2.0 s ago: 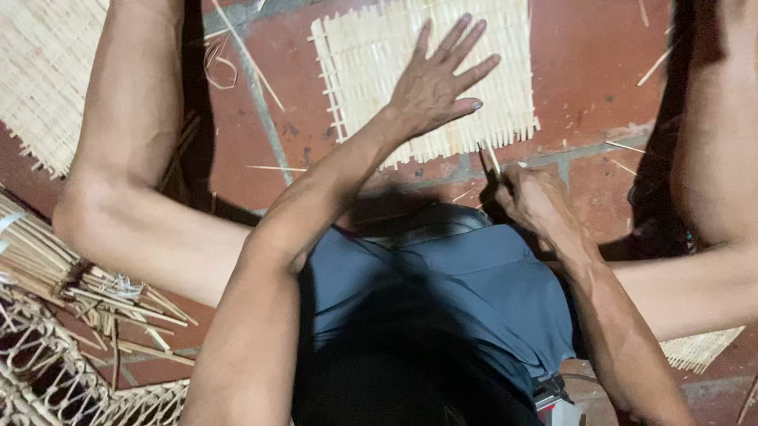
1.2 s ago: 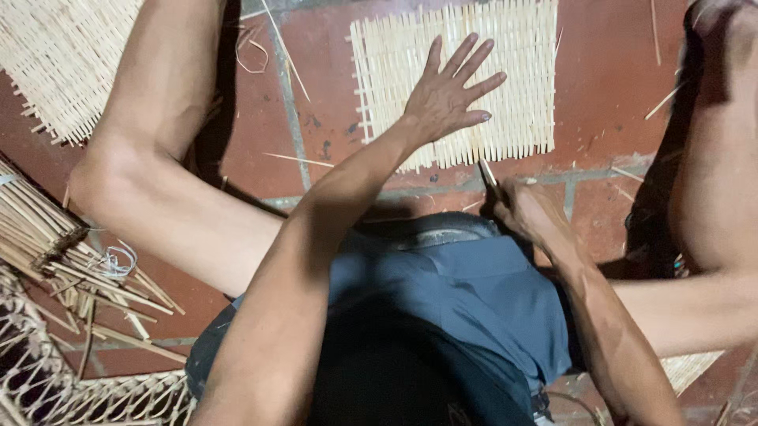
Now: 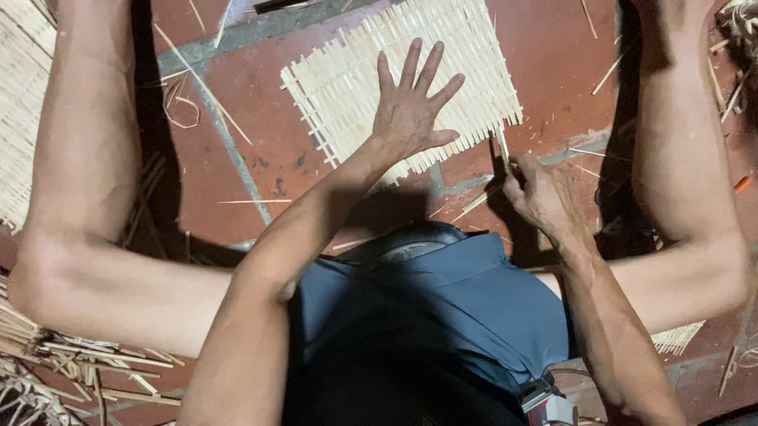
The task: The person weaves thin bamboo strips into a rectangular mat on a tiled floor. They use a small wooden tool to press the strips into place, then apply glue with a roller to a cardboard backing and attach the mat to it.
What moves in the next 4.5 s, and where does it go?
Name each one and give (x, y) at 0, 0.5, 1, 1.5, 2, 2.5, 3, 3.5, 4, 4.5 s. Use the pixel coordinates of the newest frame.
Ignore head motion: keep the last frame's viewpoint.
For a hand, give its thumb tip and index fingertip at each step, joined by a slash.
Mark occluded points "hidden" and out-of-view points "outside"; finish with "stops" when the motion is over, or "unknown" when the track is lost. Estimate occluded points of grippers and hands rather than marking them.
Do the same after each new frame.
small flat wooden tool: (505, 151) (505, 146) (516, 140) (523, 135) (492, 153) (482, 160) (468, 164) (448, 172) stops
left hand: (453, 140)/(457, 80) (483, 114)/(489, 67) (487, 113)/(498, 69) (480, 116)/(494, 72) (468, 115)/(477, 72) (481, 100)/(488, 53) (459, 109)/(464, 61) (469, 90)/(465, 41) (445, 109)/(442, 55) (443, 109)/(442, 56)
right hand: (512, 179)/(513, 164) (514, 171)/(514, 158) (525, 173)/(526, 160) (528, 152)/(531, 144) (497, 178)/(502, 166) (493, 188)/(495, 175) (476, 179)/(477, 170) (464, 199)/(465, 188) (460, 202)/(457, 189) (461, 200)/(455, 183)

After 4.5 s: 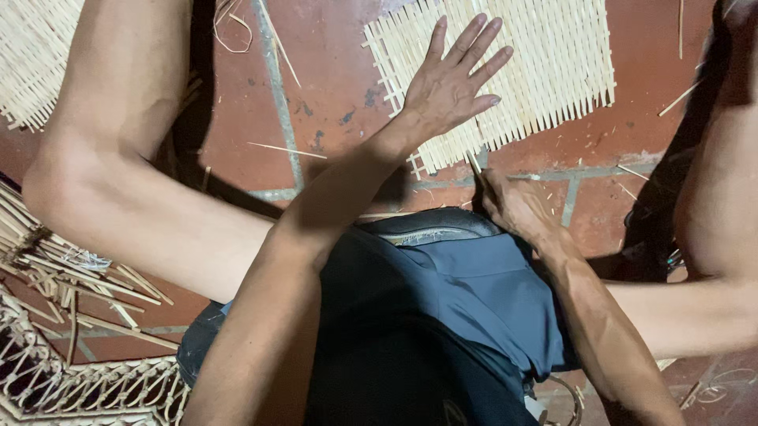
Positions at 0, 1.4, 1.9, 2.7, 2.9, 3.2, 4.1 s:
small flat wooden tool: (477, 168) (494, 162) (501, 164) (608, 50) outside outside outside
left hand: (497, 102)/(512, 46) (496, 104)/(508, 49) (490, 109)/(504, 54) (492, 170)/(515, 115) (510, 159)/(527, 99) (514, 156)/(531, 99) (520, 150)/(536, 93)
right hand: (490, 198)/(487, 179) (503, 194)/(501, 182) (503, 184)/(506, 173) (600, 64)/(598, 50) outside outside outside

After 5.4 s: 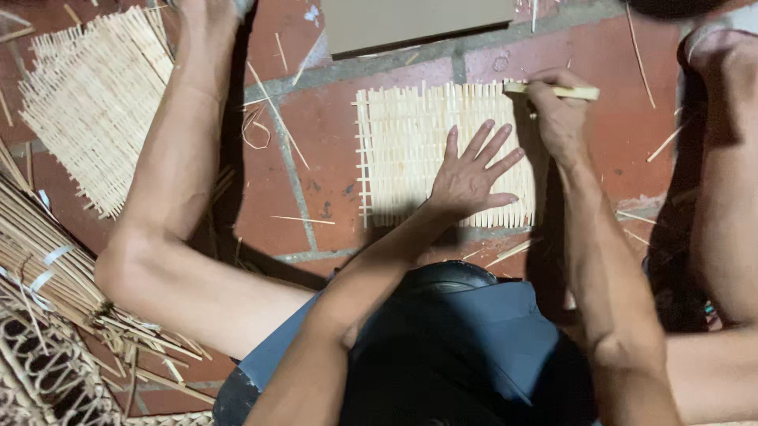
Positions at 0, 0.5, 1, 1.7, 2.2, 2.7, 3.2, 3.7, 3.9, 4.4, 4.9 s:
small flat wooden tool: (552, 91) (503, 98) (490, 97) (445, 93) (437, 98) (500, 77) (475, 103) (478, 104) (595, 108) (579, 107) (628, 102)
left hand: (517, 202)/(523, 148) (481, 196)/(476, 145) (484, 194)/(479, 144) (464, 192)/(451, 152) (463, 194)/(446, 161) (468, 188)/(462, 136) (484, 194)/(467, 153) (480, 198)/(466, 150) (486, 193)/(472, 142) (512, 199)/(508, 142) (513, 198)/(510, 140)
right hand: (533, 84)/(527, 81) (487, 91)/(483, 88) (479, 95)/(474, 94) (435, 88)/(434, 87) (432, 95)/(429, 91) (485, 67)/(480, 65) (463, 94)/(457, 89) (467, 97)/(461, 92) (569, 93)/(565, 92) (554, 101)/(549, 98) (603, 94)/(592, 100)

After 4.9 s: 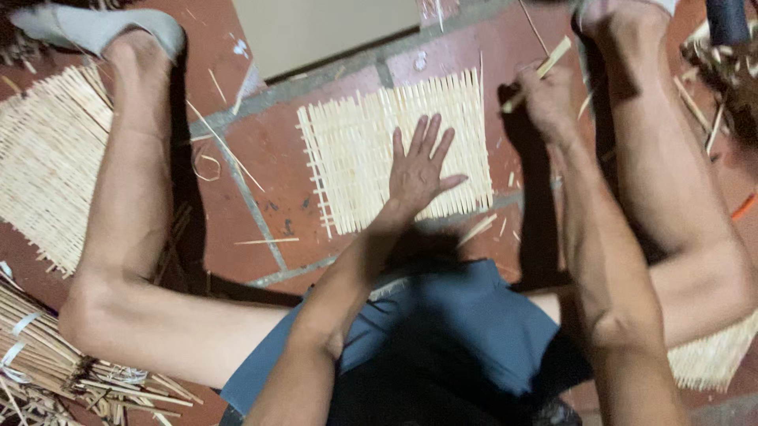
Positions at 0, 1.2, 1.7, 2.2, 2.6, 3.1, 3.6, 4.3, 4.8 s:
small flat wooden tool: (537, 75) (546, 155) stops
left hand: (464, 182)/(450, 129) (480, 183)/(461, 123) (480, 186)/(461, 125) (474, 186)/(456, 126) (477, 185)/(457, 128) (479, 185)/(458, 126) (479, 184)/(457, 127) (477, 181)/(479, 152) (479, 184)/(480, 155)
right hand: (519, 73)/(513, 81) (483, 198)/(492, 200) (485, 192)/(493, 184) (475, 191)/(479, 187) (480, 204)/(485, 204) (482, 194)/(491, 197) (482, 190)/(491, 192) (472, 65)/(481, 63) (457, 71)/(458, 64)

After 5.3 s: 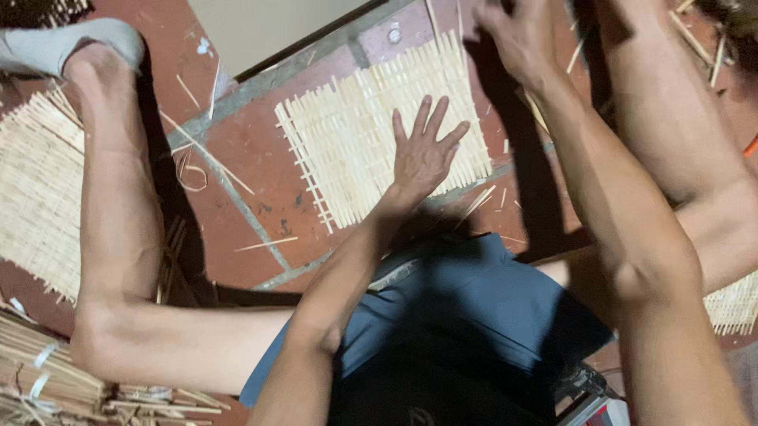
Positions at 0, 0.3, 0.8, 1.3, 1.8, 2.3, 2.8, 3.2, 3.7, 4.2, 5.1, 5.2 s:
left hand: (454, 146)/(464, 124) (452, 155)/(450, 114) (450, 150)/(453, 114) (363, 159)/(355, 127) (380, 156)/(376, 124) (384, 154)/(378, 122) (389, 154)/(377, 122) (391, 157)/(380, 125) (399, 165)/(381, 123) (401, 180)/(381, 123) (388, 173)/(377, 127) (388, 173)/(377, 127)

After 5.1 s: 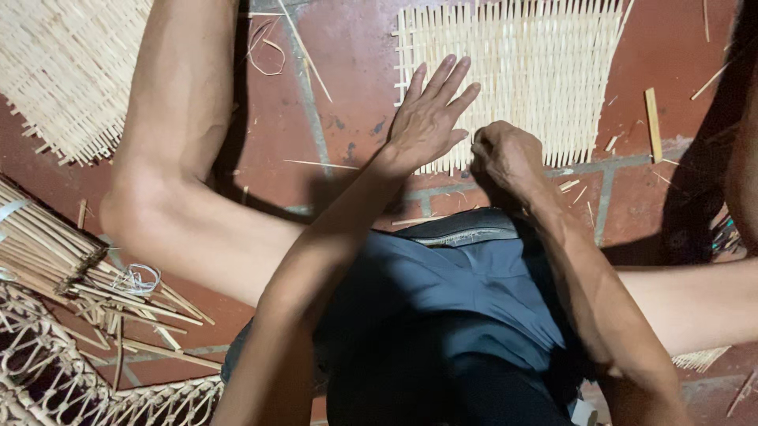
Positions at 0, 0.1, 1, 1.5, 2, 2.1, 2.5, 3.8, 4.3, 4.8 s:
woven bamboo mat: (503, 85) (503, 85) (503, 85) (503, 85) (503, 85) (503, 85) (503, 85) (546, 74) (547, 65) (547, 65)
left hand: (463, 137)/(476, 84) (463, 138)/(476, 84) (460, 135)/(473, 81) (463, 137)/(476, 81) (454, 164)/(474, 87) (458, 164)/(474, 85) (455, 154)/(474, 86) (483, 155)/(488, 115) (485, 139)/(475, 134) (489, 121)/(484, 108)
right hand: (474, 144)/(479, 143) (473, 143)/(479, 142) (470, 150)/(470, 142) (469, 161)/(473, 160) (461, 163)/(468, 168) (474, 157)/(476, 157) (472, 149)/(474, 142) (506, 119)/(507, 112) (509, 119)/(509, 112) (507, 136)/(510, 134)

